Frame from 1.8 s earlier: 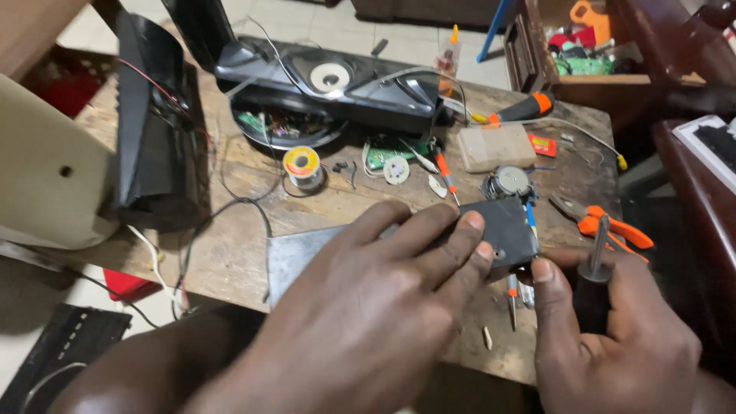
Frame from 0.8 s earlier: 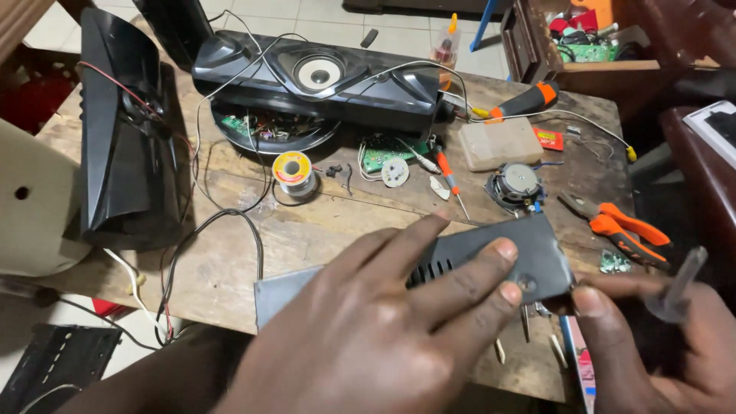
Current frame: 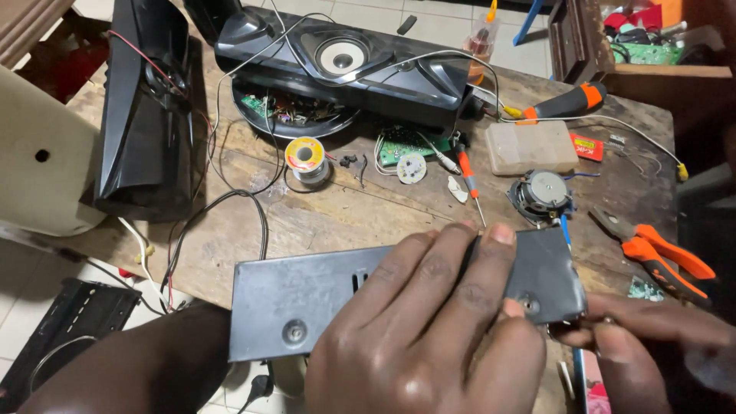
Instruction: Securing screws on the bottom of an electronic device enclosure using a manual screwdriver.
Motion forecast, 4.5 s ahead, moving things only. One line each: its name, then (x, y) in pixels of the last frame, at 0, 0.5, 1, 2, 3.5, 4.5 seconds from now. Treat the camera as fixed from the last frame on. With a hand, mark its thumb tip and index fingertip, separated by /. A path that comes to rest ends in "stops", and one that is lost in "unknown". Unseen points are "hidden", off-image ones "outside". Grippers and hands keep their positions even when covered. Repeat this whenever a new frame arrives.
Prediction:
dark grey vented metal enclosure: (408, 294) (400, 295) (408, 289) (401, 299) (387, 292) (382, 295)
black-handled Phillips screwdriver: (711, 368) (660, 380) (612, 391) (638, 289) (546, 258) (523, 262)
left hand: (511, 286)/(485, 329) (502, 305)/(500, 250) (528, 318)/(514, 367) (517, 315)/(524, 328) (503, 316)/(508, 322) (508, 330)/(508, 330)
right hand: (603, 329)/(580, 308) (558, 352)/(564, 313) (555, 336)/(576, 327) (584, 324)/(607, 286) (549, 299)/(546, 290) (534, 295)/(567, 311)

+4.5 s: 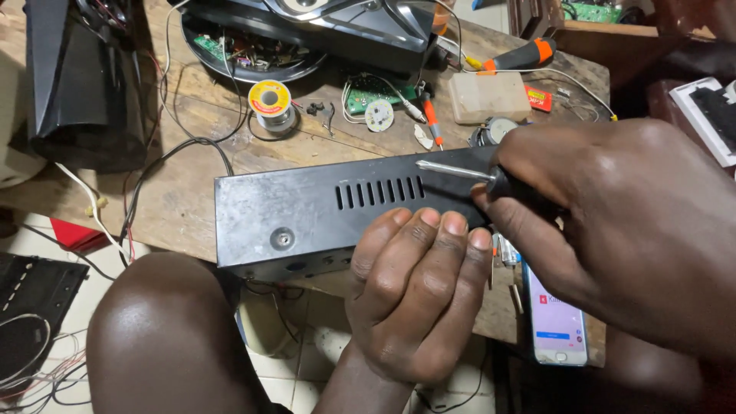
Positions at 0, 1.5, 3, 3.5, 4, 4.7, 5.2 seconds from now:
dark grey vented metal enclosure: (370, 213) (372, 216) (355, 241) (375, 229) (376, 225) (375, 222) (384, 224)
small dark screw: hidden hidden (479, 194) (479, 194) (477, 191) (543, 200) (561, 122)
left hand: (486, 238)/(487, 234) (482, 242)/(479, 240) (467, 277)/(472, 269) (483, 262)/(483, 253) (483, 243)/(489, 242) (482, 239)/(486, 239) (491, 232)/(492, 242)
right hand: (508, 209)/(535, 221) (483, 207)/(531, 222) (508, 228)/(506, 218) (529, 148)/(530, 135) (509, 202)/(491, 184) (563, 211)/(565, 190) (582, 121)/(563, 116)

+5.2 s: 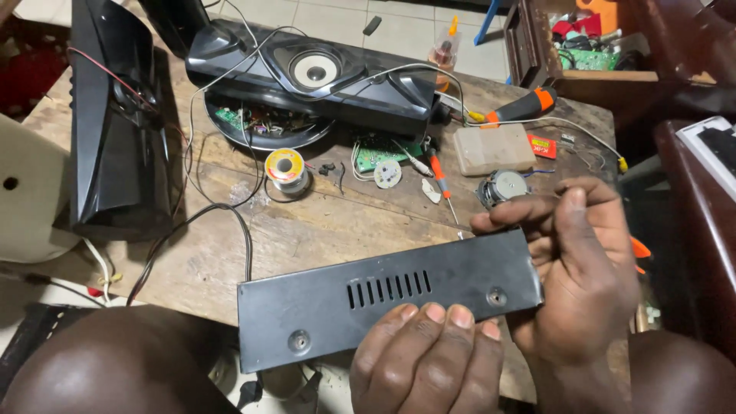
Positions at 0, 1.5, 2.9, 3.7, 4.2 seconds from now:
dark grey vented metal enclosure: (389, 299) (415, 277) (409, 285) (400, 278) (381, 290)
small dark screw: (559, 197) hidden (507, 191) (512, 194) hidden
left hand: (495, 311)/(495, 325) (397, 389)/(469, 358) (393, 305)/(418, 286) (408, 335)/(455, 306) (360, 380)/(398, 355)
right hand: (580, 195)/(561, 187) (532, 200)/(524, 189) (533, 206)/(512, 192) (531, 210)/(516, 197) (500, 303)/(498, 282)

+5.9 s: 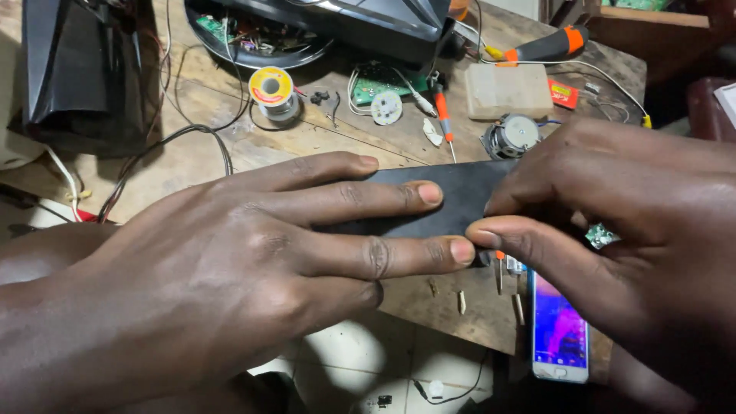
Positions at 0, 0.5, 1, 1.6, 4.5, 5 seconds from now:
dark grey vented metal enclosure: (374, 224) (383, 219) (380, 232) (379, 230) (392, 219) (390, 223)
left hand: (337, 322)/(352, 305) (338, 320)/(331, 305) (346, 318)/(367, 315) (347, 317)/(359, 308) (360, 299)/(350, 304) (358, 299)/(341, 306)

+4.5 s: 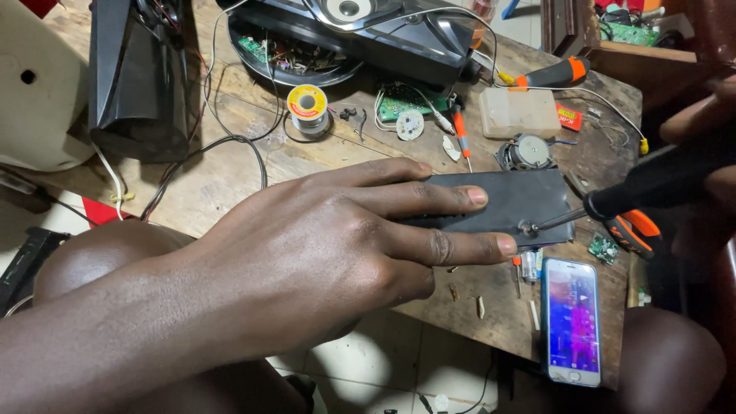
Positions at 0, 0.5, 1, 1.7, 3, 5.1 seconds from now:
dark grey vented metal enclosure: (437, 219) (436, 222) (438, 223) (432, 227) (443, 203) (426, 238)
black-handled Phillips screwdriver: hidden hidden (596, 213) hidden (554, 206) hidden
small dark screw: hidden hidden (527, 233) (525, 239) (502, 216) hidden
left hand: (410, 290)/(396, 296) (408, 290)/(389, 298) (406, 293)/(383, 297) (410, 306)/(381, 308) (404, 306)/(397, 291) outside

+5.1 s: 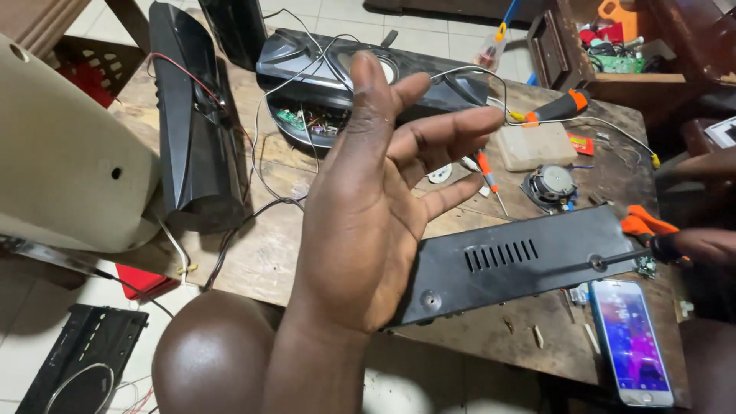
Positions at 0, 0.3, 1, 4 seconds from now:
left hand: (348, 90)/(431, 75) (503, 127)/(528, 126) (551, 269)/(574, 235) (667, 256)/(656, 249)

